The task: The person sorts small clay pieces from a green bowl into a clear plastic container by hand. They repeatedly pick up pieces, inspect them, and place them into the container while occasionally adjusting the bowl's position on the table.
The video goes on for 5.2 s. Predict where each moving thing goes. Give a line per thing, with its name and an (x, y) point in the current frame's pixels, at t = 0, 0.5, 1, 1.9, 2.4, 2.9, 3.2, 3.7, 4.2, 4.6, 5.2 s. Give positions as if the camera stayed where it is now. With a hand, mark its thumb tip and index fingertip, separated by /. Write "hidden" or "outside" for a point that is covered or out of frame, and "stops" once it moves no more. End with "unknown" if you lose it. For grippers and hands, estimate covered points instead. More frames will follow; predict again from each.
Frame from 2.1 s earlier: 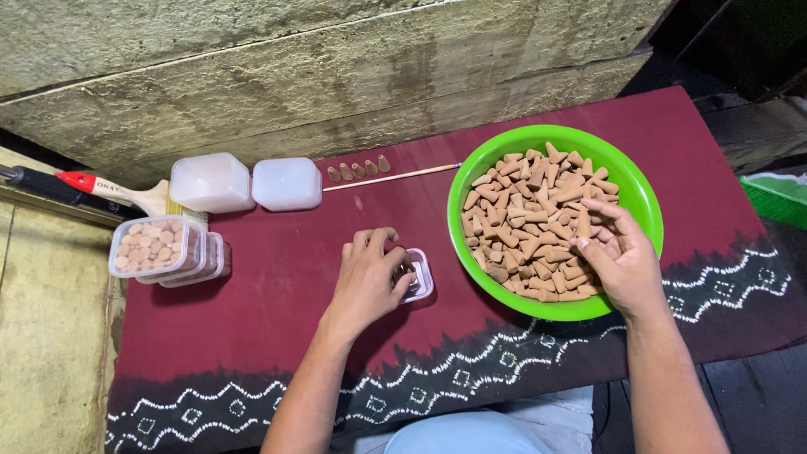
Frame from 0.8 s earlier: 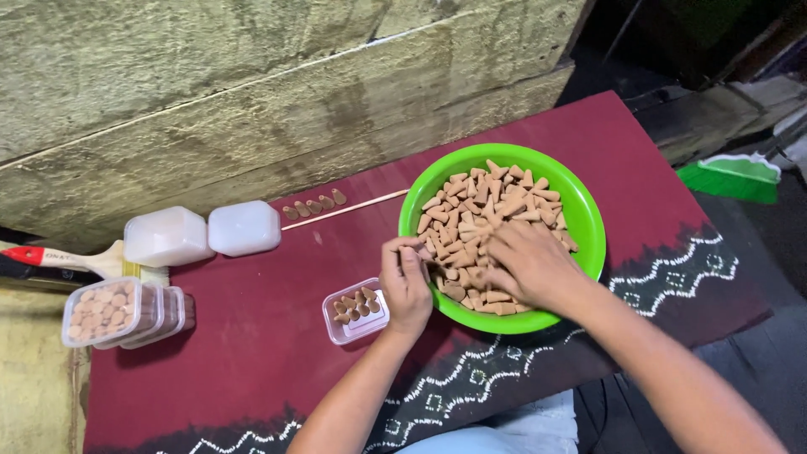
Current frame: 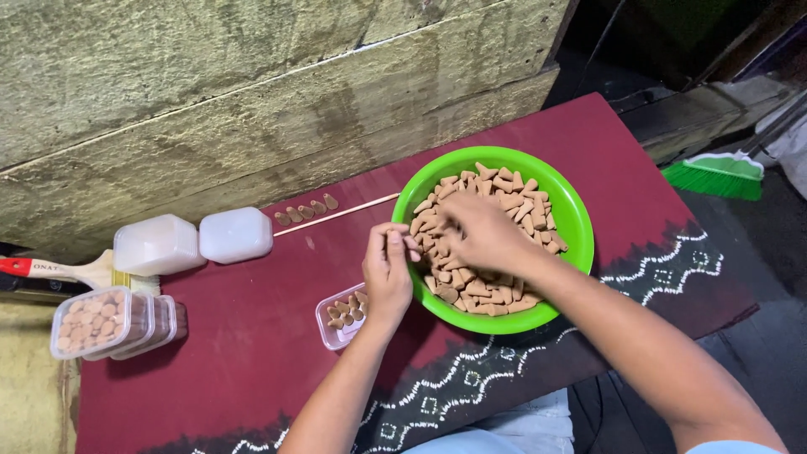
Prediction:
green plastic bowl: (493, 240) (495, 240) (496, 237) (512, 288) (498, 283) (494, 284) (494, 284) (510, 262) (510, 240) stops
small clay cone: hidden hidden (480, 137) (507, 173) hidden hidden hidden hidden hidden hidden hidden
left hand: (390, 232)/(405, 231) (431, 195)/(440, 199) (431, 193)/(439, 196) (440, 313)/(448, 321) (406, 307)/(423, 305) (350, 318)/(370, 314) (373, 292)/(393, 290) (402, 234)/(419, 236) (436, 188)/(444, 191) (438, 196)/(447, 200) (448, 201)/(451, 208)
right hand: (448, 234)/(444, 226) (457, 306)/(452, 254) (498, 211)/(490, 197) (510, 182)/(500, 181) (463, 154)/(437, 160) (429, 174)/(409, 178) (493, 212)/(472, 214) (598, 236)/(598, 203) (512, 212)/(515, 177) (470, 272)/(472, 230) (469, 273)/(458, 236)

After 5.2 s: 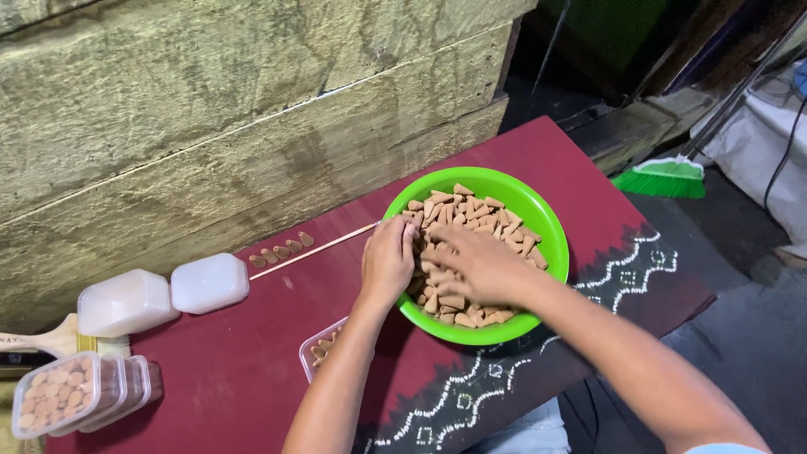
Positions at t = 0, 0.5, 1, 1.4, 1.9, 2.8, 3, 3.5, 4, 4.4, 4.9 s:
right hand: (438, 294)/(425, 259) (491, 263)/(491, 221) (433, 307)/(423, 265) (472, 238)/(458, 215) (459, 283)/(463, 242) (442, 278)/(435, 252) (462, 285)/(446, 267) (455, 278)/(440, 243) (468, 250)/(469, 222) (465, 255)/(466, 232) (468, 265)/(468, 239)

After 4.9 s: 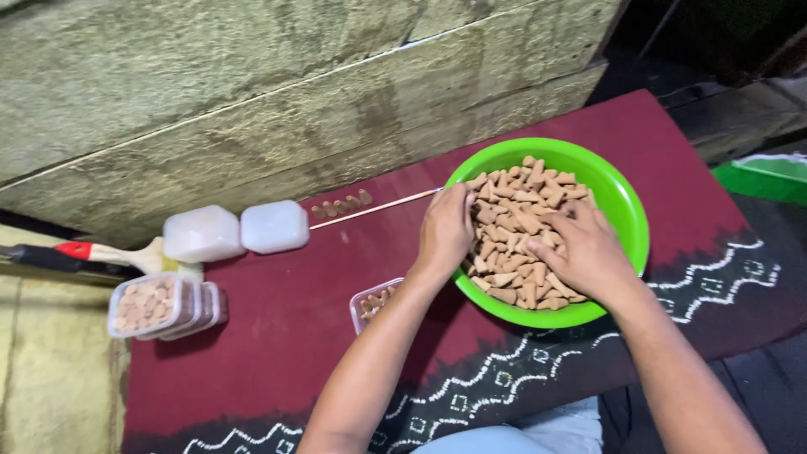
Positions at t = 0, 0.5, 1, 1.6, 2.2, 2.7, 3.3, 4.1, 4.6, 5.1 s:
right hand: (534, 249)/(539, 221) (542, 262)/(557, 216) (540, 244)/(530, 222) (575, 217)/(576, 205) (573, 217)/(578, 208) (524, 218)/(511, 202) (538, 176)/(536, 164) (558, 216)/(554, 194) (533, 266)/(528, 253) (566, 241)/(566, 230)

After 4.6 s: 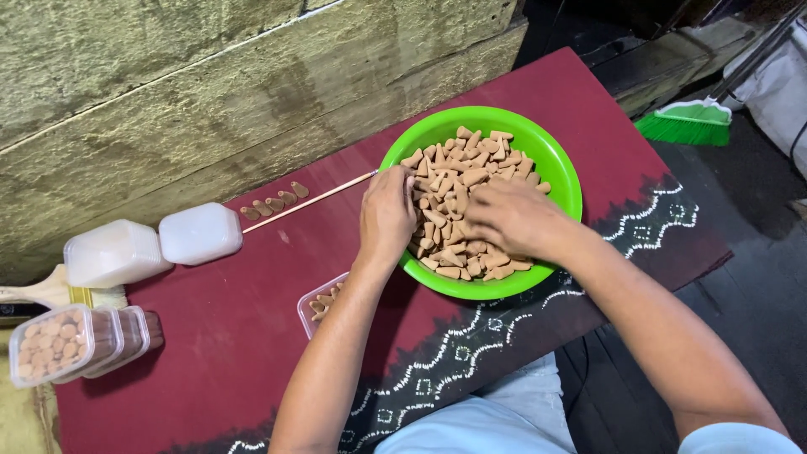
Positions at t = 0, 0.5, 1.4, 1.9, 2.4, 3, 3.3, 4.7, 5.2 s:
small clay cone: hidden hidden (453, 206) (471, 216) (473, 217) (475, 218) (474, 217) (475, 217) (388, 235)
small clay cone: hidden hidden (492, 216) (489, 215) (483, 216) (486, 218) (486, 219) (486, 220) (521, 158)
left hand: (411, 180)/(410, 185) (410, 180)/(409, 185) (455, 203)/(465, 183) (470, 209)/(473, 196) (472, 211)/(478, 196) (474, 214)/(478, 198) (474, 215)/(477, 193) (475, 219)/(475, 208) (385, 230)/(392, 218)
right hand: (471, 235)/(465, 223) (498, 207)/(497, 196) (495, 224)/(494, 207) (495, 217)/(490, 191) (487, 234)/(482, 194) (480, 231)/(481, 192) (478, 231)/(479, 196) (475, 234)/(477, 197) (524, 169)/(518, 151)

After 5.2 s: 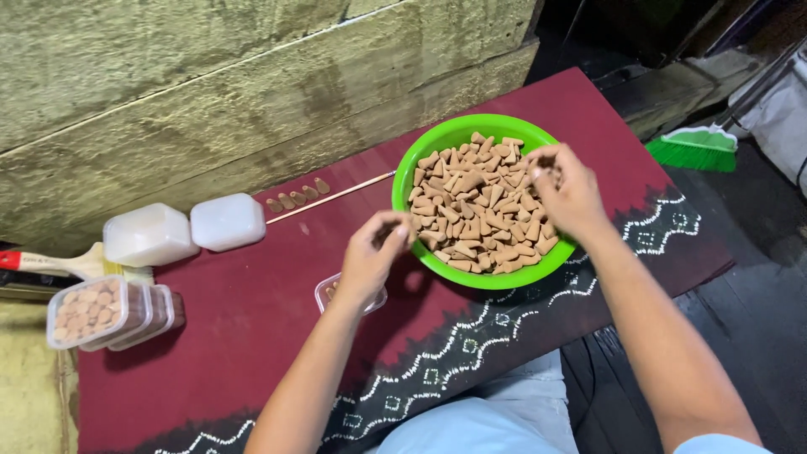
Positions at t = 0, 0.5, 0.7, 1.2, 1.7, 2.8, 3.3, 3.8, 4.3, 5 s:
small clay cone: (410, 231) (340, 293) (340, 289) (338, 291) (346, 297) hidden hidden (330, 320) stops
small clay cone: (535, 168) hidden hidden hidden hidden hidden hidden (470, 238) (441, 226) (439, 229)
left hand: (406, 227)/(413, 217) (335, 299)/(332, 283) (328, 295)/(332, 288) (325, 294)/(331, 289) (337, 306)/(343, 297) (337, 306)/(353, 289) (344, 265)/(331, 282) (469, 248)/(468, 223) (445, 238)/(440, 224) (441, 239)/(433, 223)
right hand: (537, 178)/(531, 161) (545, 161)/(539, 147) (550, 158)/(543, 152) (548, 159)/(543, 152) (548, 160)/(540, 153) (545, 164)/(538, 156) (550, 157)/(552, 151) (484, 234)/(477, 223) (481, 195)/(474, 165) (450, 239)/(433, 210)

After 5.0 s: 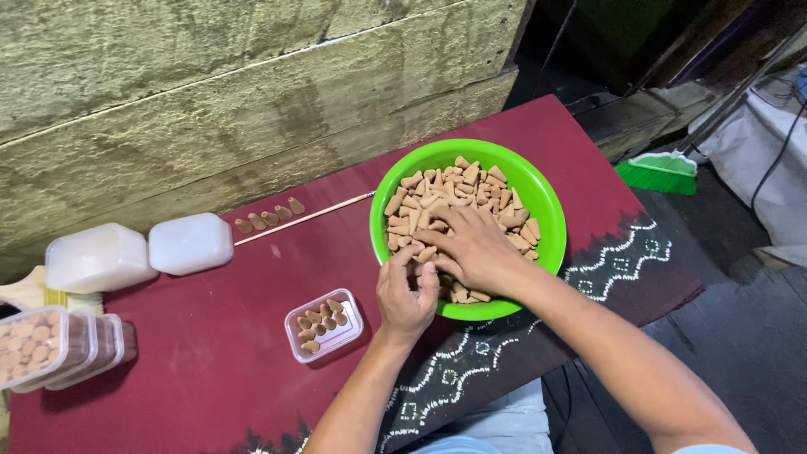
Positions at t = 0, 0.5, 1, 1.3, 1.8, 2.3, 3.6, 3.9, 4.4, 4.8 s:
small clay cone: (426, 253) (422, 254) (421, 257) (422, 257) (417, 256) (416, 258) (474, 226) (473, 228) (483, 230) (485, 230)
left hand: (428, 264)/(420, 247) (429, 263)/(418, 248) (430, 265)/(416, 251) (430, 266)/(415, 252) (421, 262)/(410, 248) (422, 266)/(411, 252) (477, 237)/(473, 217) (477, 237)/(471, 223) (477, 239)/(479, 220) (477, 240)/(483, 220)
right hand: (436, 262)/(419, 233) (493, 194)/(491, 187) (461, 225)/(463, 210) (474, 204)/(470, 188) (442, 278)/(449, 242) (438, 285)/(424, 262) (508, 236)/(511, 217) (509, 228)/(504, 213) (495, 242)/(492, 203) (495, 247)/(489, 205)

